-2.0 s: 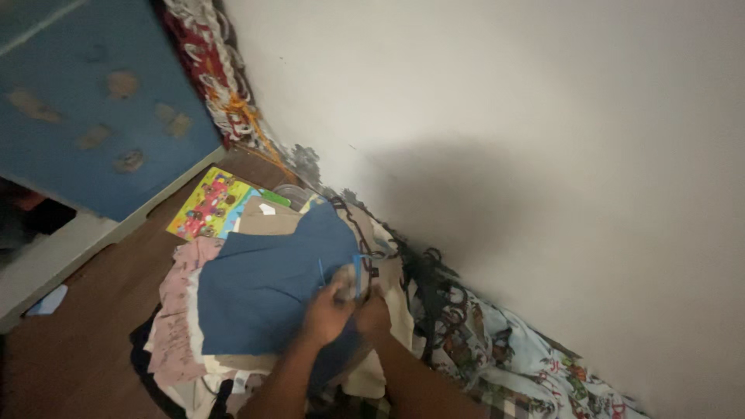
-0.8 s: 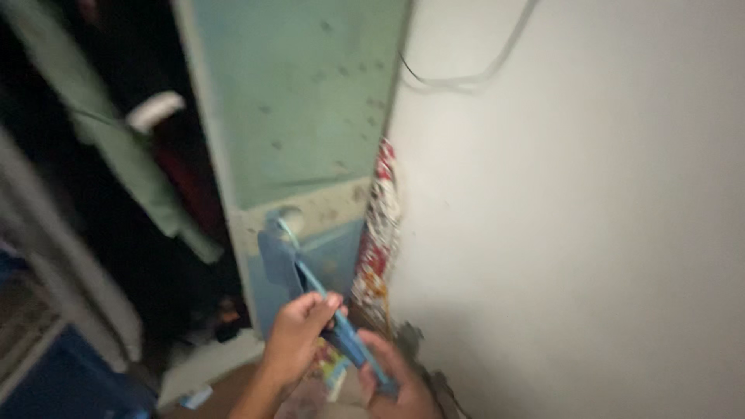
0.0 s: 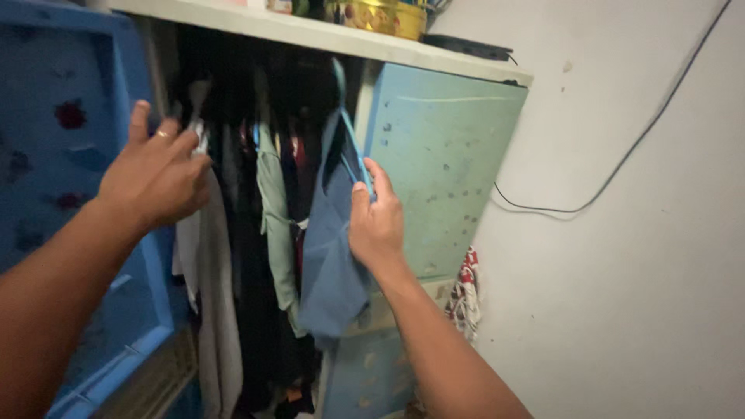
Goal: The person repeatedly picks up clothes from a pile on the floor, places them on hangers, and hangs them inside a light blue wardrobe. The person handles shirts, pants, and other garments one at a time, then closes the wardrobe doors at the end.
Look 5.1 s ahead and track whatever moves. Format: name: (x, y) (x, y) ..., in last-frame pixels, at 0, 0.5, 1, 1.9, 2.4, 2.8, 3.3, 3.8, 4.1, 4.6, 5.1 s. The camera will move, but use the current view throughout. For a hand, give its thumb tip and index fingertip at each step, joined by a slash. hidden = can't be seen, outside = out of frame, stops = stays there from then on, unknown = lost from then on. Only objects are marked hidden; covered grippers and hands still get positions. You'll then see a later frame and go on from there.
blue shirt on blue hanger: (334, 244) (309, 210) (311, 211) (310, 221) stops
beige shorts on brown hanger: outside outside outside outside outside outside outside outside (436, 416) (332, 335) (335, 281)
left hand: (201, 186)/(194, 169) (216, 193)/(200, 171) (218, 199)/(201, 174) (277, 253)/(267, 230) outside outside outside outside (434, 317)/(419, 334) (311, 228)/(300, 205) (191, 206)/(196, 188)
right hand: (361, 188)/(367, 164) (331, 137)/(340, 124) (316, 135)/(312, 134) (355, 186)/(370, 160) outside outside outside outside (505, 402)/outside (438, 294)/(421, 317) (360, 166)/(352, 179)

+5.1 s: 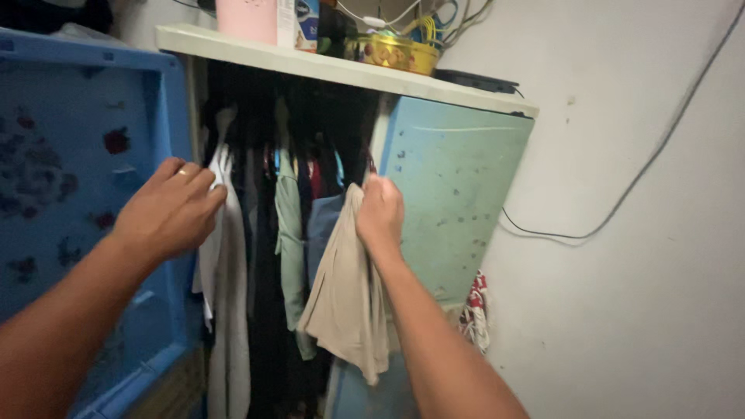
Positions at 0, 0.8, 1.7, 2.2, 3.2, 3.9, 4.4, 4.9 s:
beige shorts on brown hanger: (349, 291) (331, 260) (338, 267) stops
tan shirt on black hanger: outside outside outside outside outside outside (314, 384) (248, 322)
left hand: (210, 213)/(216, 195) (240, 230)/(226, 210) unknown
right hand: (376, 178)/(368, 191) (336, 151)/(339, 164) (475, 417)/(469, 393) outside outside outside (344, 399)/(349, 383) (269, 171)/(273, 164)

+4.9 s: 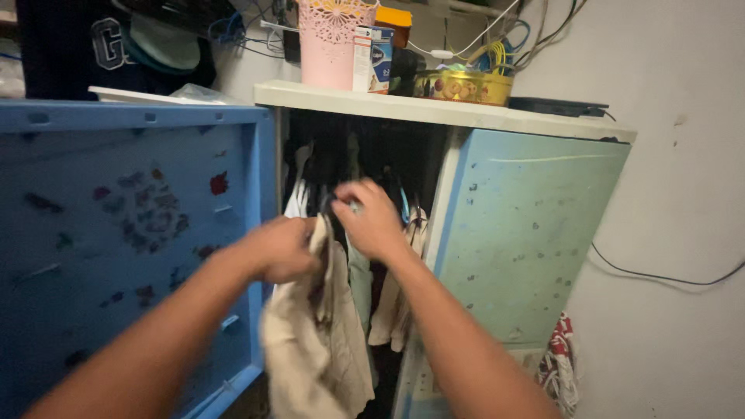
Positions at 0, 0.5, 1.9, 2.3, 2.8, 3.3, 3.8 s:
tan shirt on black hanger: (314, 338) (297, 336) (297, 351) (291, 352) (327, 342) (308, 287) (316, 291)
left hand: (313, 264)/(313, 243) (291, 262)/(293, 250) (270, 329)/(282, 311) (290, 290)/(290, 260) (339, 225)/(300, 184) (310, 178)/(309, 169) (303, 225)/(300, 216)
right hand: (338, 205)/(342, 198) (327, 197)/(330, 186) (324, 183)/(332, 161) (325, 211)/(326, 192) (368, 258)/(343, 241) (318, 176)/(312, 181) (313, 183)/(316, 189)

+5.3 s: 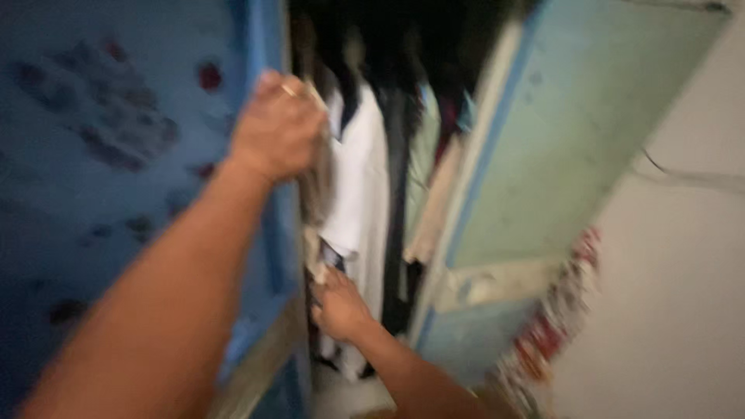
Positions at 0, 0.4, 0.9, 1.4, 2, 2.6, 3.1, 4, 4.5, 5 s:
tan shirt on black hanger: (314, 204) hidden hidden hidden hidden (353, 67) stops
cream T-shirt on black hanger: hidden outside outside outside outside outside (410, 293) (427, 179) (429, 180) (413, 203)
left hand: (316, 130)/(314, 121) (428, 349)/(432, 330) outside outside outside (434, 315)/(419, 288) (384, 94)/(338, 67) (314, 5)/outside (351, 22)/(362, 26) (313, 81)/(311, 79)
right hand: (317, 312)/(318, 287) outside/(432, 399) outside outside outside outside (528, 264)/(513, 237) (483, 97)/(491, 88) (489, 98)/(496, 93) (498, 98)/(495, 96)

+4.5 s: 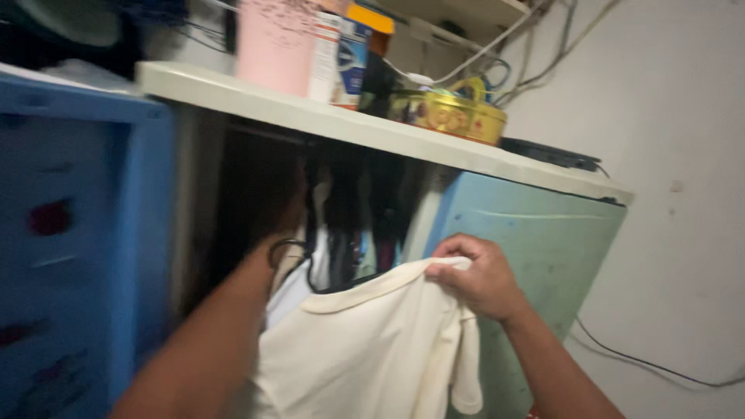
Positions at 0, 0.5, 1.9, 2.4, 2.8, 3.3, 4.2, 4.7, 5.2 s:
cream T-shirt on black hanger: (367, 355) (347, 392) (227, 334) (242, 333) (217, 398) stops
left hand: (303, 176)/(315, 178) (254, 232)/(256, 225) (212, 275)/(215, 248) (233, 276)/(235, 244) (238, 302)/(226, 263) outside outside outside outside
right hand: (427, 269)/(433, 263) (435, 270)/(433, 265) (246, 226)/(247, 210) (261, 229)/(277, 206) (295, 353)/(337, 299) outside outside outside outside

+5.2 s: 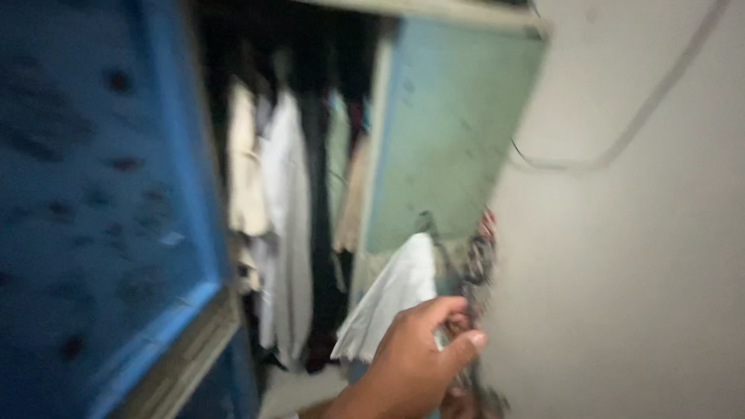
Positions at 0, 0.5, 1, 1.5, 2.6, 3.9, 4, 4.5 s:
white pants on black hanger: (390, 297) (344, 261) (262, 253) (263, 248) (254, 247) hidden hidden hidden
left hand: (462, 332)/(455, 313) (321, 229)/(294, 200) (243, 167)/(221, 141) (219, 132)/(226, 89) (236, 119)/(230, 96) outside outside outside
right hand: (448, 386)/(439, 377) (447, 270)/(429, 278) (329, 159)/(314, 178) (222, 74)/(223, 86) (242, 109)/(242, 98) outside outside outside

